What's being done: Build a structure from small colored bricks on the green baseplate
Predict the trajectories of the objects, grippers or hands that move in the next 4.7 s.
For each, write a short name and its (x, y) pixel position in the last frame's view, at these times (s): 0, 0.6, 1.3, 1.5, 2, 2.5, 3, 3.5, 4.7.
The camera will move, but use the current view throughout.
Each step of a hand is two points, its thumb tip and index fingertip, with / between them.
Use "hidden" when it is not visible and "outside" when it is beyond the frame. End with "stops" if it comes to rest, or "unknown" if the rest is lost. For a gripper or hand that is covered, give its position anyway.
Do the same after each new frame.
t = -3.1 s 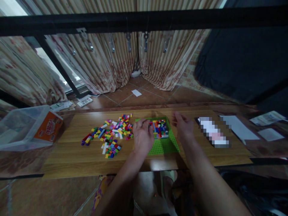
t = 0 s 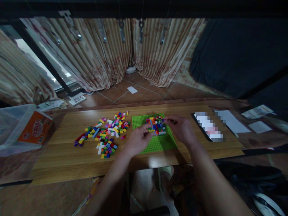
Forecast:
left hand: (154, 134)/(156, 128) (164, 133)/(160, 125) (164, 133)/(163, 125) (165, 134)/(162, 125) (165, 135)/(162, 125) (164, 135)/(160, 124) (164, 136)/(161, 124) (154, 132)/(155, 128) (115, 119)/(117, 118)
right hand: (165, 121)/(163, 120) (162, 123)/(161, 123) (160, 121)/(162, 122) (160, 121)/(161, 121) (159, 121)/(160, 122) (163, 115)/(161, 122) (159, 119)/(158, 122) (166, 113)/(164, 115) (130, 133)/(125, 132)

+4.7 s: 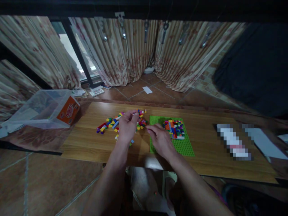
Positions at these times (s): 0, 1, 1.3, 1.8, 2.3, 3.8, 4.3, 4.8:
small dark red brick: (146, 127) (175, 126) (175, 125) (176, 126) (178, 125) hidden hidden hidden
left hand: (139, 114)/(139, 113) (151, 118)/(151, 116) (168, 130)/(170, 127) (182, 140)/(181, 133) (183, 139)/(182, 130) (150, 124)/(154, 127) (137, 119)/(139, 118) (139, 120)/(141, 118)
right hand: (150, 130)/(144, 129) (177, 126)/(176, 126) (178, 126)/(177, 126) (179, 126)/(178, 126) (180, 125)/(179, 125) (159, 126)/(155, 124) (146, 127)/(142, 123) (146, 128)/(141, 126)

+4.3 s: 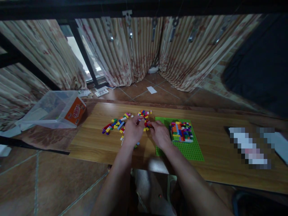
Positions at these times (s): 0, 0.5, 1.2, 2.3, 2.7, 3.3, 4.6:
small magenta brick: (148, 124) (149, 124) (194, 128) (190, 128) (191, 128) (190, 125) hidden
left hand: (143, 120)/(145, 119) (145, 121)/(147, 120) (156, 123)/(156, 123) (156, 125)/(158, 125) (156, 125)/(157, 126) (155, 126)/(156, 126) (141, 130)/(144, 127)
right hand: (152, 129)/(148, 124) (152, 130)/(147, 128) (196, 129)/(192, 128) (191, 127)/(193, 124) (191, 127)/(193, 125) (190, 124)/(188, 126) (175, 127)/(176, 120)

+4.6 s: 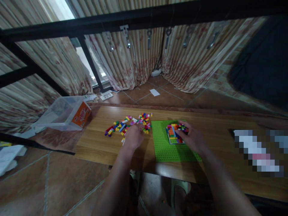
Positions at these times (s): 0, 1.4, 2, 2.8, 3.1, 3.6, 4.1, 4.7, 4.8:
small yellow brick: hidden hidden (164, 138) (169, 136) (171, 135) (196, 130) (192, 132) stops
left hand: (141, 133)/(145, 129) (142, 136)/(145, 131) (165, 141)/(165, 141) (172, 139)/(167, 142) (171, 139)/(168, 140) (169, 138)/(166, 137) (168, 138)/(166, 137) stops
right hand: (175, 129)/(177, 122) (197, 122)/(195, 120) (174, 137)/(169, 134) (169, 139)/(165, 140) (173, 137)/(169, 138) (197, 131)/(195, 130) (194, 132)/(193, 134) stops

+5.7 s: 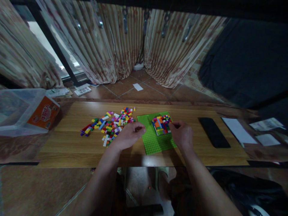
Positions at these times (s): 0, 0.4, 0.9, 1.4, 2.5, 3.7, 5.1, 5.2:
left hand: (147, 130)/(147, 132) (146, 131)/(147, 132) (147, 131)/(147, 132) (147, 132)/(148, 132) (153, 132)/(152, 130) (128, 129)/(129, 129) (160, 126)/(159, 131) (157, 126)/(158, 128)
right hand: (171, 123)/(171, 126) (172, 123)/(171, 125) (170, 123)/(173, 122) (169, 123)/(169, 123) (171, 117)/(167, 119) (175, 115)/(172, 118) (176, 121)/(172, 120) (179, 120)/(175, 119)

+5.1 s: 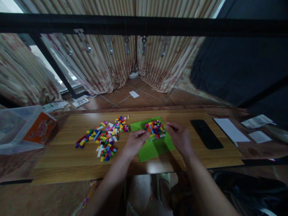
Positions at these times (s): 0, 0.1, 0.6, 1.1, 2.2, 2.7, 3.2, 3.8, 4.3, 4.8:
small red brick: hidden hidden hidden hidden hidden hidden hidden (122, 130) (139, 130) (170, 128)
left hand: (151, 133)/(151, 138) (148, 133)/(150, 135) (148, 136)/(149, 134) (148, 136)/(149, 135) (146, 137)/(148, 135) (125, 124)/(125, 121) (109, 123)/(110, 121) (119, 128)/(120, 126) (136, 133)/(140, 132) (148, 136)/(150, 136)
right hand: (165, 126)/(163, 125) (170, 126)/(167, 125) (165, 127)/(163, 126) (165, 124)/(163, 125) (162, 126)/(162, 127) (157, 123)/(154, 126) (131, 133)/(130, 132) (125, 130)/(124, 130) (140, 132)/(135, 128) (171, 129)/(169, 127)

